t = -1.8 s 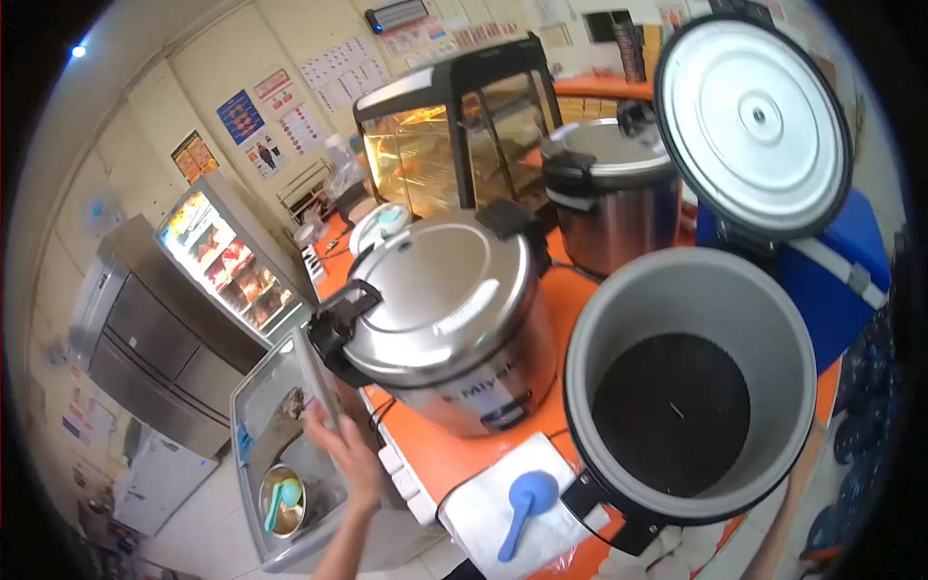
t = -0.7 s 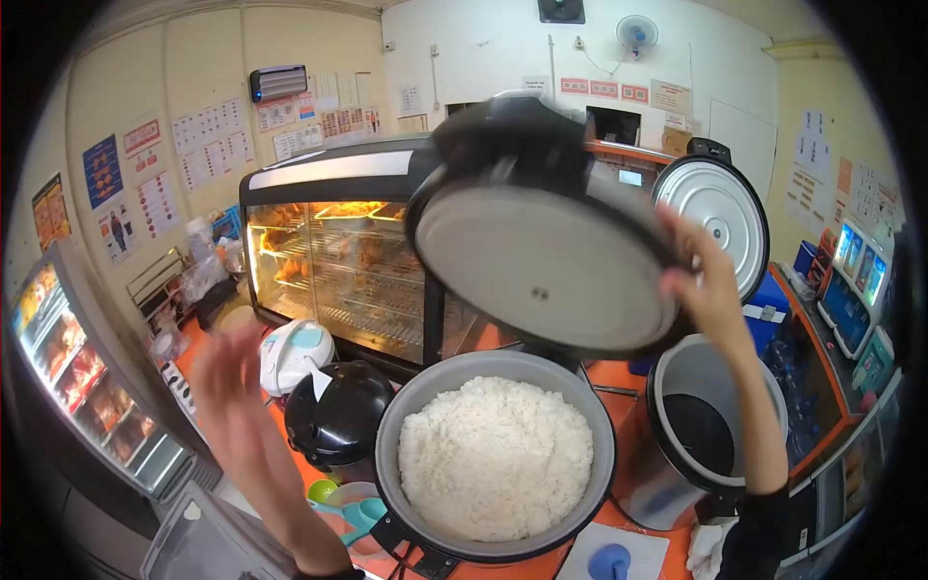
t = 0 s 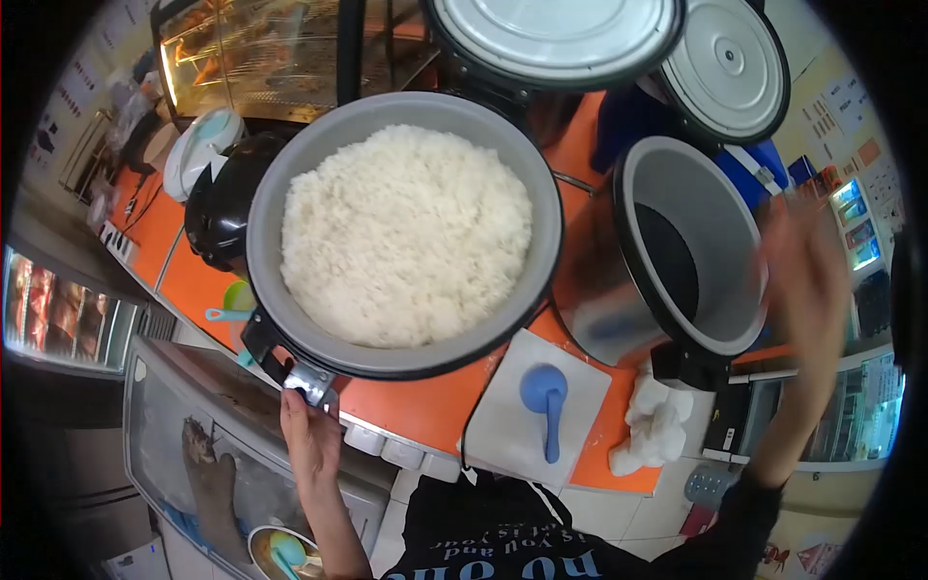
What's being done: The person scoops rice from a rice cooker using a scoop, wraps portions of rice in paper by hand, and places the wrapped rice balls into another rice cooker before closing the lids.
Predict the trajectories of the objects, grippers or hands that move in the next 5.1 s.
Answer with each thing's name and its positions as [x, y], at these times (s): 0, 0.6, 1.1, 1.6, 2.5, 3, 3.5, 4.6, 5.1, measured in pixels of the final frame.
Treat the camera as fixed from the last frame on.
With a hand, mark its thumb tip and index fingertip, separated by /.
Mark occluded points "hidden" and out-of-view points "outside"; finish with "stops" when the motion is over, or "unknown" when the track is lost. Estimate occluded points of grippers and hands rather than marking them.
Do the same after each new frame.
blue rice scoop: [547, 399] [588, 402] [423, 143] [374, 270] [580, 327] [536, 416] [604, 412] [614, 403] [614, 403]
white paper rice wrap: [535, 409] [535, 409] [535, 409] [535, 409] [535, 409] [535, 409] [535, 409] [539, 430] [536, 431]
left hand: [284, 390]/[290, 364] [532, 464]/[545, 436] [308, 377]/[301, 368] [311, 389]/[304, 385] [341, 487]/[300, 489] [505, 439]/[514, 381] [505, 445]/[501, 411] [534, 478]/[539, 464] [501, 427]/[505, 424]
right hand: [776, 269]/[750, 211] [613, 445]/[634, 412] [440, 135]/[441, 113] [378, 285]/[378, 249] [599, 377]/[571, 400] [536, 430]/[547, 409] [604, 424]/[635, 408] [553, 485]/[567, 479] [584, 441]/[585, 437]

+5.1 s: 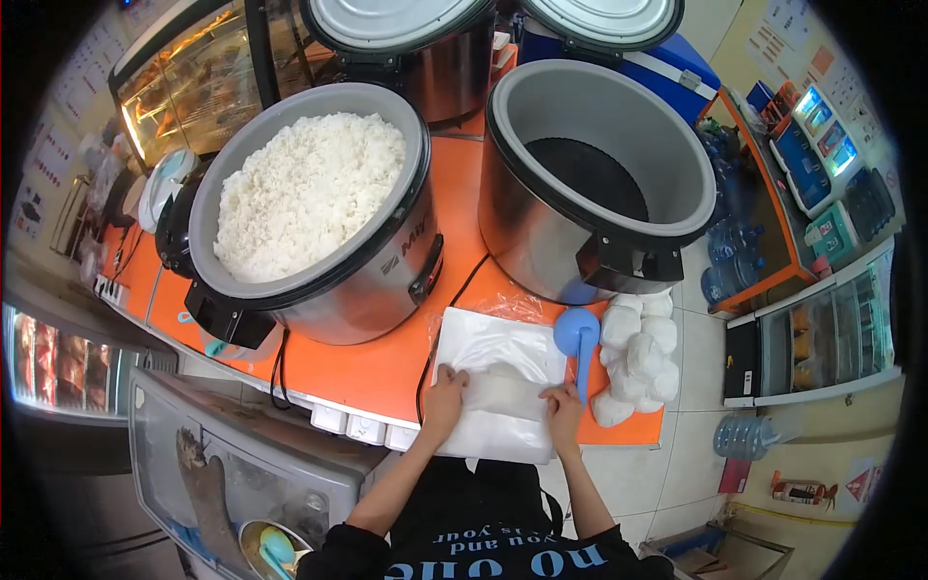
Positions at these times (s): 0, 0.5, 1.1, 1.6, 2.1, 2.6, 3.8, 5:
blue rice scoop: [579, 341] [579, 341] [579, 341] [579, 341] [579, 341] [579, 341] [513, 365] [296, 236]
white paper rice wrap: [500, 389] [499, 381] [501, 387] [498, 394] [497, 385] [490, 387] [328, 366] [322, 367]
left hand: [457, 386]/[460, 382] [463, 400]/[450, 375] [498, 407]/[472, 383] [469, 408]/[471, 398] [480, 359]/[487, 347] [478, 379]/[484, 363] [304, 345]/[291, 343] [227, 327]/[223, 334]
right hand: [554, 390]/[552, 385] [535, 355]/[537, 339] [527, 412]/[517, 404] [531, 416]/[534, 406] [519, 393]/[527, 379] [485, 380]/[510, 369] [537, 387]/[537, 331] [252, 223]/[272, 218]

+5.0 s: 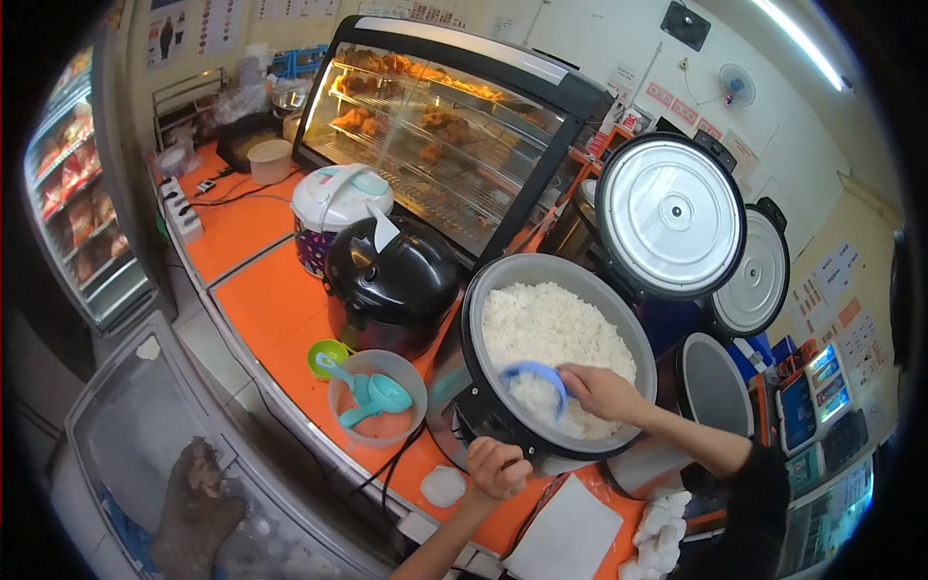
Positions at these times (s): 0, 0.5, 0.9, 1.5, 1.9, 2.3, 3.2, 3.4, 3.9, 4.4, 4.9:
blue rice scoop: [535, 387] [663, 470] [564, 542] [624, 522] stops
left hand: [524, 457]/[525, 463] [542, 523]/[543, 527] [534, 551]/[568, 507] outside/[546, 566] outside/[546, 576] outside [526, 563]/[519, 564] [539, 549]/[532, 537] [569, 552]/[555, 533] [551, 551]/[561, 546] [572, 519]/[587, 510]
right hand: [566, 379]/[558, 375] [682, 475]/[670, 467] [575, 548]/[585, 535] [612, 554]/[632, 538] outside outside [605, 544]/[604, 539] [604, 529]/[609, 519] [595, 545]/[592, 535] [586, 568]/[587, 564] [574, 549]/[582, 531]

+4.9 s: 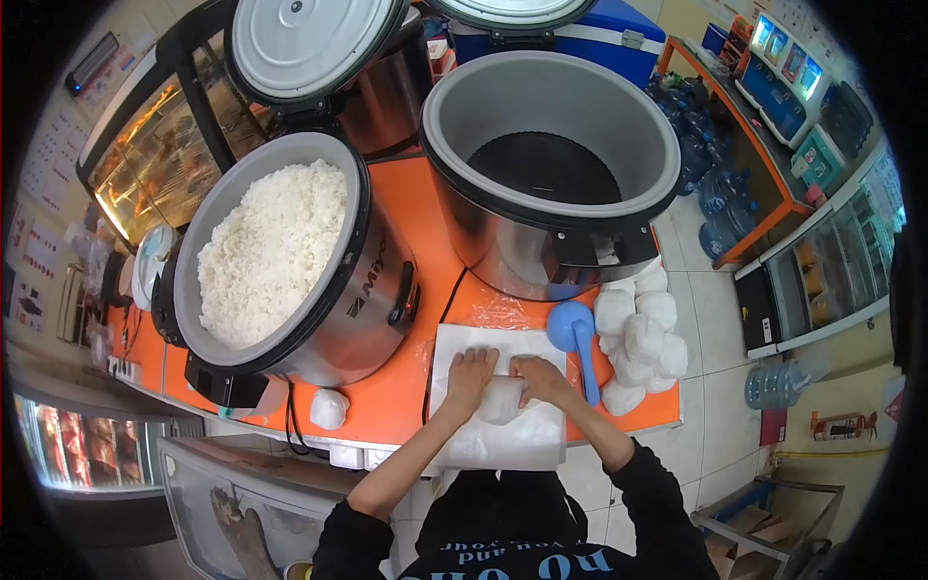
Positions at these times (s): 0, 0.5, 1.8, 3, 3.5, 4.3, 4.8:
blue rice scoop: [574, 335] [574, 335] [555, 347] [271, 298] [362, 272] [493, 402] [578, 359]
white paper rice wrap: [499, 397] [495, 401] [374, 412] [363, 407] stops
left hand: [482, 371]/[489, 354] [471, 391]/[472, 373] [370, 411]/[341, 406] [228, 392]/[213, 398] [233, 421]/[215, 426] [466, 430]/[463, 361] [478, 474]/[482, 462]
right hand: [517, 401]/[513, 375] [503, 401]/[517, 385] [564, 368]/[571, 328] [232, 307]/[240, 284] [317, 290]/[324, 316] [486, 416]/[496, 394] [536, 471]/[528, 454]

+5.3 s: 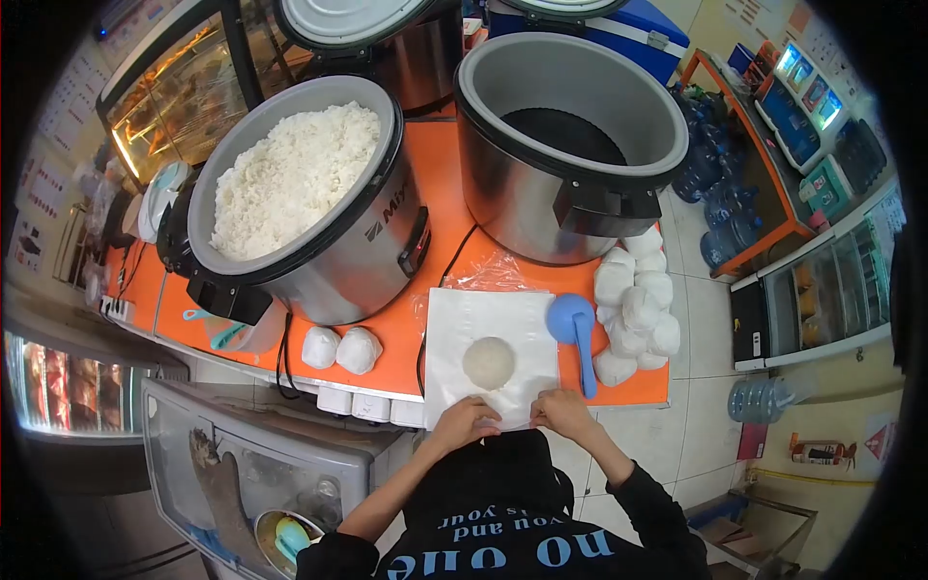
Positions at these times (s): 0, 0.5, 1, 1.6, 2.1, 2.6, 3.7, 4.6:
white paper rice wrap: [490, 360] [488, 359] [490, 355] [496, 350] [495, 361] [491, 360] [487, 353] [405, 344]
left hand: [496, 428]/[495, 420] [432, 377]/[428, 365] [453, 399]/[448, 403] [484, 351]/[464, 332] [462, 371]/[464, 349] [466, 372]/[462, 358] [466, 340]/[471, 323] [368, 409]/[353, 401]
right hand: [532, 426]/[540, 419] [547, 386]/[547, 377] [534, 358]/[531, 352] [521, 320]/[510, 300] [528, 383]/[520, 379] [521, 361]/[520, 348] [494, 348]/[514, 338] [396, 343]/[425, 315]

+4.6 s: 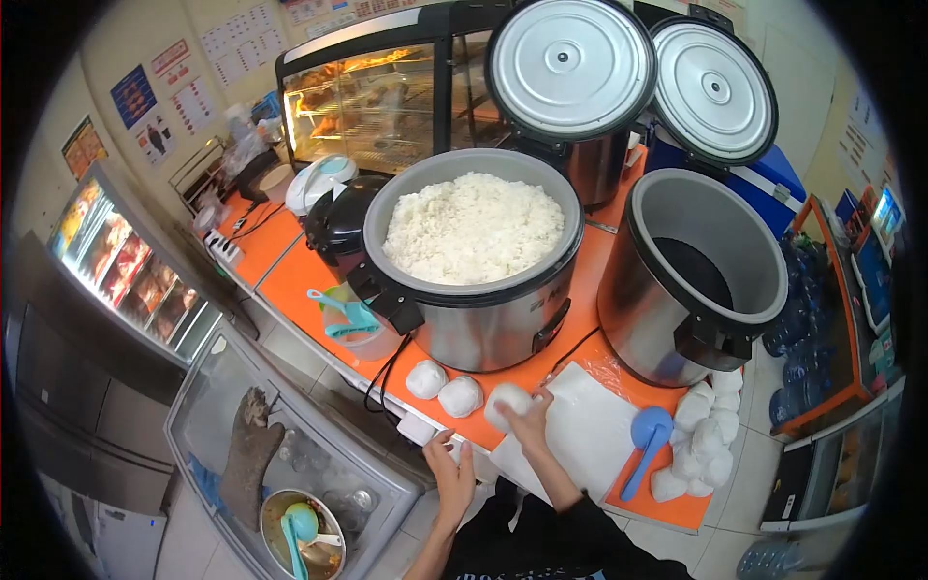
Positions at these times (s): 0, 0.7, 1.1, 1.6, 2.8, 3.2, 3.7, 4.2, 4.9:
blue rice scoop: [650, 436] [658, 406] [431, 185] [431, 255] [567, 432] [582, 436] [651, 412] stops
left hand: [466, 445]/[452, 434] [437, 375]/[422, 365] [385, 310]/[389, 310] [389, 310]/[398, 311] [529, 453]/[563, 404] [536, 464]/[559, 405] [532, 486]/[538, 477] [567, 514]/[569, 501] [540, 423]/[542, 415]
right hand: [502, 402]/[535, 388] [648, 424]/[678, 399] [445, 169]/[438, 156] [432, 248]/[440, 231] [566, 458]/[579, 434] [575, 446]/[590, 434] [586, 508]/[588, 494] [592, 510]/[597, 508] [624, 454]/[628, 456]

